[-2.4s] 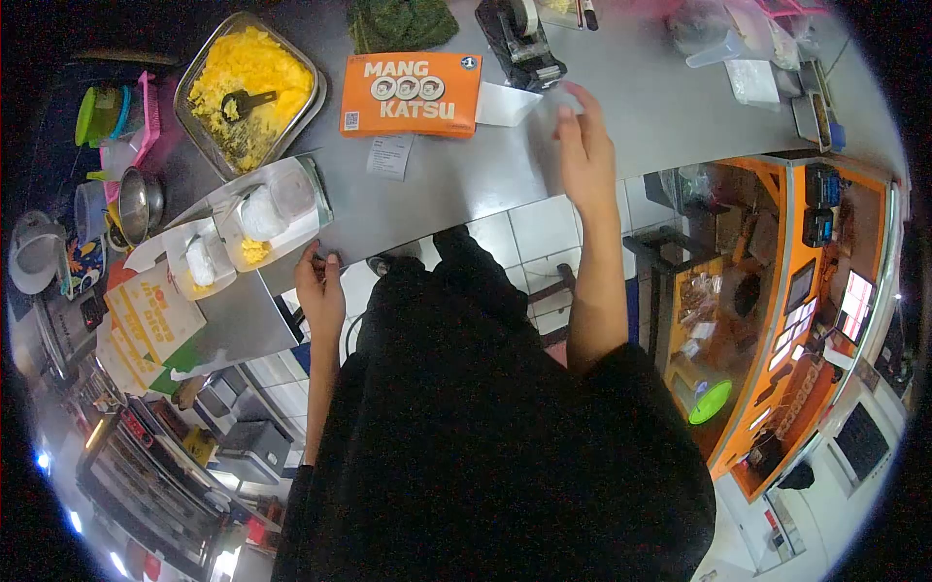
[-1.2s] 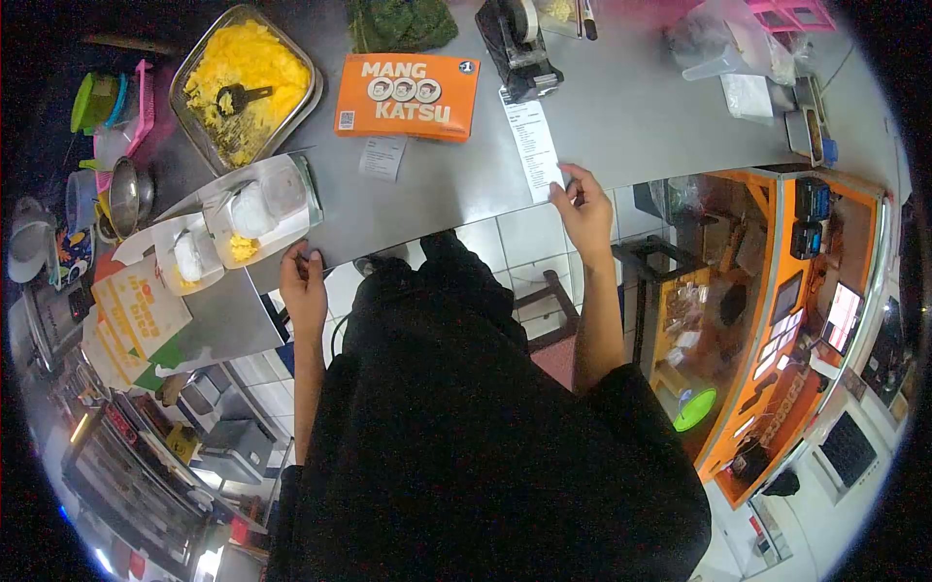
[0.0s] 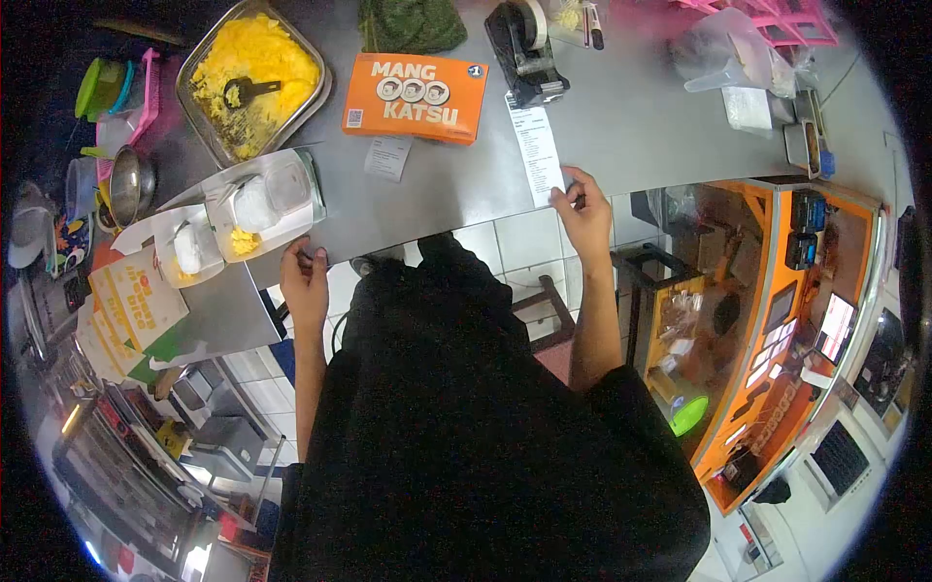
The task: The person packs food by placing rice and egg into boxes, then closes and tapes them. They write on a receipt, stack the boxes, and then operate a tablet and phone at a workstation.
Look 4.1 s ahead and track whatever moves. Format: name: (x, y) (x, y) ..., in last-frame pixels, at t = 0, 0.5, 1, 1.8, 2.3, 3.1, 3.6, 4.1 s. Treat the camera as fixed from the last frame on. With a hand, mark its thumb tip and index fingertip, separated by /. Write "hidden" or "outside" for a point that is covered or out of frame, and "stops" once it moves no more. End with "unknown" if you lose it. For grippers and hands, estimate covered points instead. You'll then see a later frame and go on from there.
orange sauce packets: hidden hidden hidden hidden hidden outside outside (296, 123)
left hand: (320, 249)/(306, 237) (320, 248)/(307, 237) (322, 249)/(307, 236) (322, 247)/(306, 236) (320, 248)/(305, 236) (321, 252)/(308, 243) (278, 289)/(269, 279) (255, 203)/(234, 174)
right hand: (554, 190)/(564, 167) (554, 190)/(564, 167) (555, 191)/(564, 165) (554, 199)/(559, 185) (555, 198)/(562, 186) outside outside (318, 93)/(294, 95)

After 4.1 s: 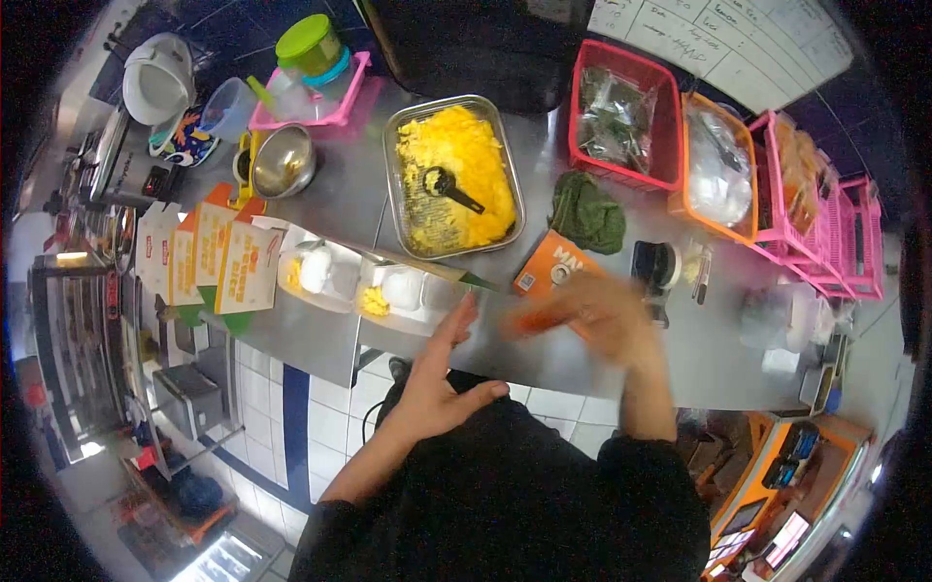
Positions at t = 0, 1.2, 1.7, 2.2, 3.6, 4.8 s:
orange sauce packets: (542, 317) hidden hidden (169, 345) (164, 253) hidden
bunch of clear seaweed packets: hidden (379, 256) (209, 324) (180, 348) (152, 297) (223, 311)
left hand: (493, 353)/(479, 315) (225, 395)/(230, 389) (177, 304)/(173, 287) (169, 349)/(175, 325) (159, 249)/(166, 246) (192, 246)/(198, 242)
right hand: (566, 310)/(549, 296) (356, 237)/(385, 205) (202, 323)/(209, 307) (184, 342)/(189, 332) (148, 290)/(152, 283) (211, 329)/(222, 313)

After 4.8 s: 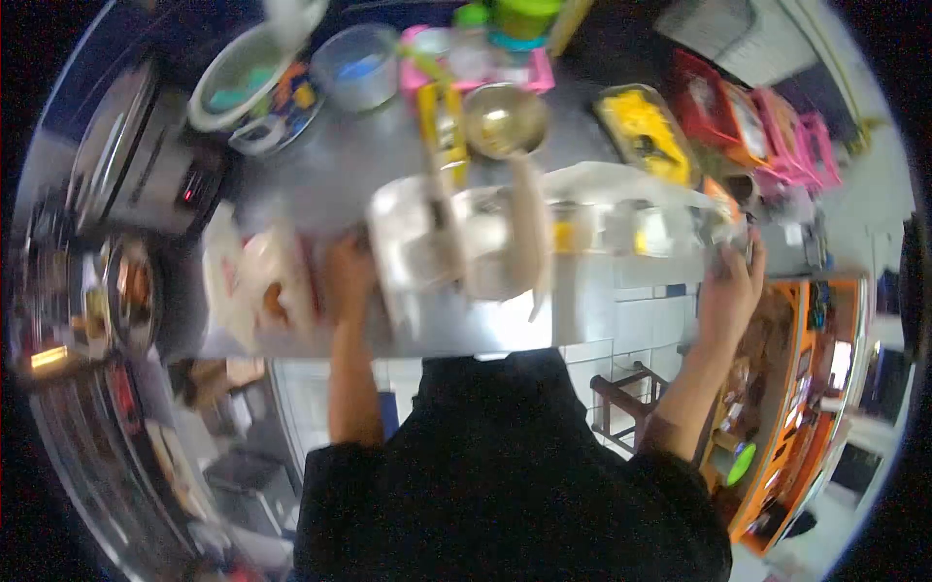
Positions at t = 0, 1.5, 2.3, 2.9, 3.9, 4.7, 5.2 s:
white and yellow takeaway box: (667, 226) (662, 228) (677, 246) (676, 244) (668, 252) (676, 248) (697, 252)
left hand: (365, 240)/(364, 235) (672, 263)/(664, 259) (659, 246)/(649, 225) (658, 244)/(648, 233) (653, 237)/(633, 221) (674, 267)/(687, 233) (762, 213)/(754, 217)
right hand: (727, 243)/(746, 220) (685, 243)/(684, 232) (702, 269)/(713, 243) (713, 261)/(709, 239) (705, 272)/(697, 234) (688, 267)/(688, 239) (708, 275)/(707, 251)

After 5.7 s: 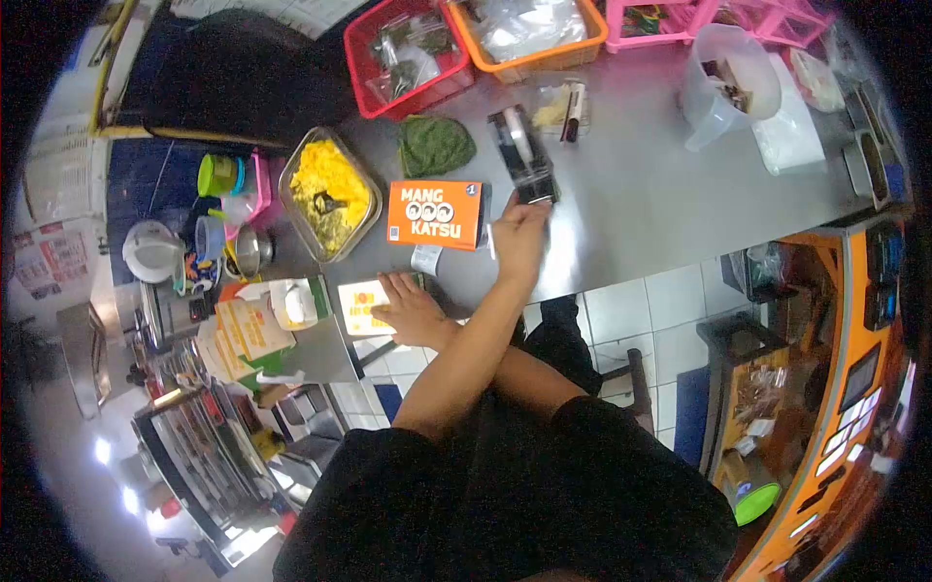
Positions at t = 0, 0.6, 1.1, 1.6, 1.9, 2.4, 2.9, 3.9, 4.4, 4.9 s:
white and yellow takeaway box: (374, 307) (374, 306) (376, 304) (395, 296) (409, 290) (476, 306) (578, 245) stops
white and yellow takeaway box: (296, 304) (296, 304) (296, 304) (296, 304) (296, 304) (295, 303) (322, 301) (351, 291) (364, 293) (347, 298)
black tape dispenser: (523, 154) (543, 151) (538, 140) stops
left hand: (540, 198)/(545, 210) (537, 198)/(540, 206) (384, 307)/(393, 303) (375, 324)/(389, 334) (385, 329)/(385, 331) (309, 315)/(305, 314) (293, 316)/(277, 307) (307, 315)/(311, 302) (321, 307)/(331, 305) (322, 336)/(315, 293)
right hand: (397, 330)/(374, 304) (394, 331)/(368, 305) (388, 319)/(369, 297) (385, 332)/(360, 310) (376, 341)/(357, 311) (397, 360)/(394, 321) (448, 248)/(471, 221) (357, 304)/(349, 285) (352, 283)/(365, 277) (352, 317)/(324, 295)

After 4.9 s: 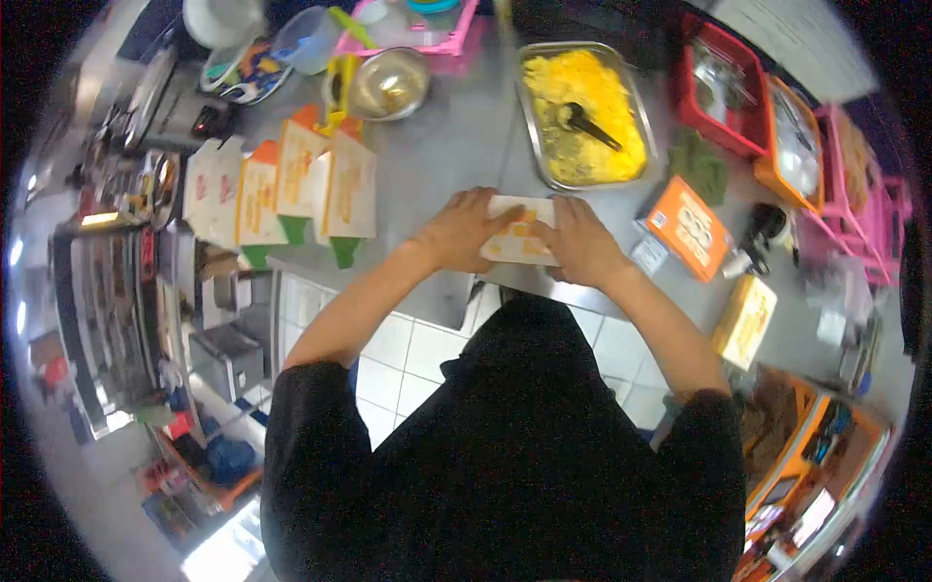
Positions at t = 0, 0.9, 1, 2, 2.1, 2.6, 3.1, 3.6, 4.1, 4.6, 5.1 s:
white and yellow takeaway box: (520, 231) (593, 239) (586, 244) (593, 256) stops
white and yellow takeaway box: (349, 189) (361, 189) (400, 194) (443, 196) (443, 197) (446, 196) (450, 191) (451, 193) (453, 193) stops
black plastic scoop: (584, 124) (584, 124) (584, 124) (581, 74) (573, 79) (560, 109) (593, 139) (573, 160) (567, 132) (552, 169) (575, 158)
single clear seaweed packet: hidden (334, 189) (356, 198) (400, 191) (399, 193) (399, 190) (400, 192) (401, 192) (406, 194) stops
left hand: (486, 263)/(520, 208) (402, 190)/(399, 186) (386, 206)/(385, 196) (417, 209)/(402, 199) (418, 208)/(401, 198) (400, 198)/(398, 198) (399, 194)/(401, 192) (402, 195)/(406, 197) (401, 202)/(403, 199) (408, 204)/(412, 207) (407, 205)/(412, 205)
right hand: (555, 267)/(536, 219) (569, 272)/(597, 243) (537, 268)/(557, 253) (591, 88)/(588, 78) (584, 92)/(585, 90) (555, 119)/(567, 119) (596, 145)/(606, 155) (565, 170)/(576, 176) (567, 147)/(575, 149) (555, 175)/(569, 179) (578, 164)/(592, 172)

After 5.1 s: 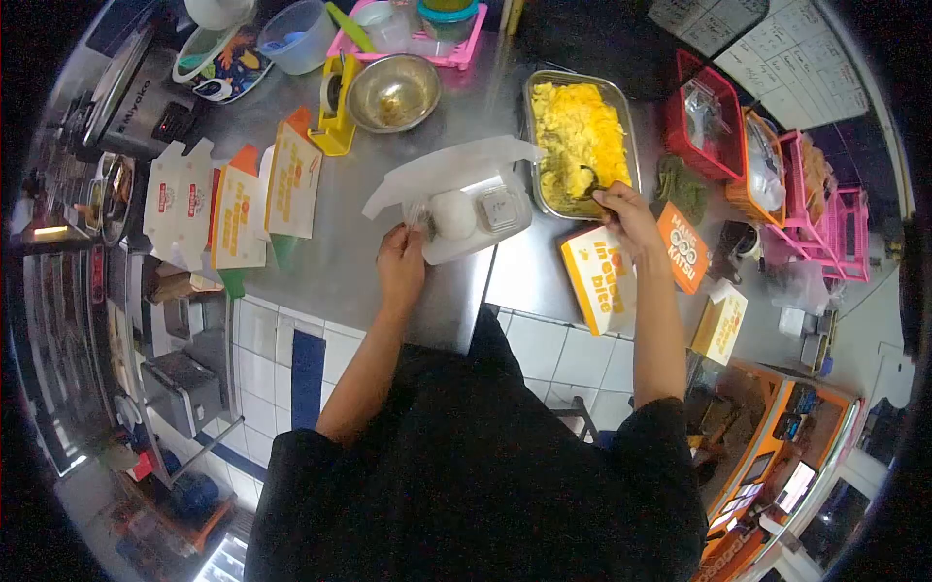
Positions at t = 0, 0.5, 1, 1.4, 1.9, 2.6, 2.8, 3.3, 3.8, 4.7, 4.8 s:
white and yellow takeaway box: (466, 212) (471, 209) (471, 212) (454, 223) (432, 242) (436, 249) (438, 251) (438, 253) (447, 184) (455, 183) (455, 183)
white and yellow takeaway box: (291, 182) (291, 182) (291, 182) (291, 182) (291, 182) (291, 182) (291, 182) (291, 182) (288, 198) (362, 228) (363, 229)
black plastic scoop: (588, 185) (454, 244) (483, 233) (595, 172) (573, 194) (573, 194) (573, 194) (573, 194) (573, 194) (570, 185) (572, 185)
left hand: (418, 226)/(419, 226) (414, 216)/(418, 214) (413, 230)/(394, 203) (393, 244)/(386, 220) (368, 247)/(372, 199) (365, 248)/(372, 226) (368, 233)/(378, 229) (385, 233)/(383, 238) (311, 235)/(309, 245) (325, 247)/(322, 243) (329, 245)/(327, 239)
right hand: (596, 192)/(609, 200) (463, 273)/(464, 266) (480, 256)/(489, 263) (591, 184)/(605, 184) (476, 263)/(474, 215) (481, 278)/(476, 245) (478, 251)/(478, 232) (470, 242)/(484, 233) (419, 233)/(430, 179) (582, 199)/(600, 192) (587, 192)/(605, 183)

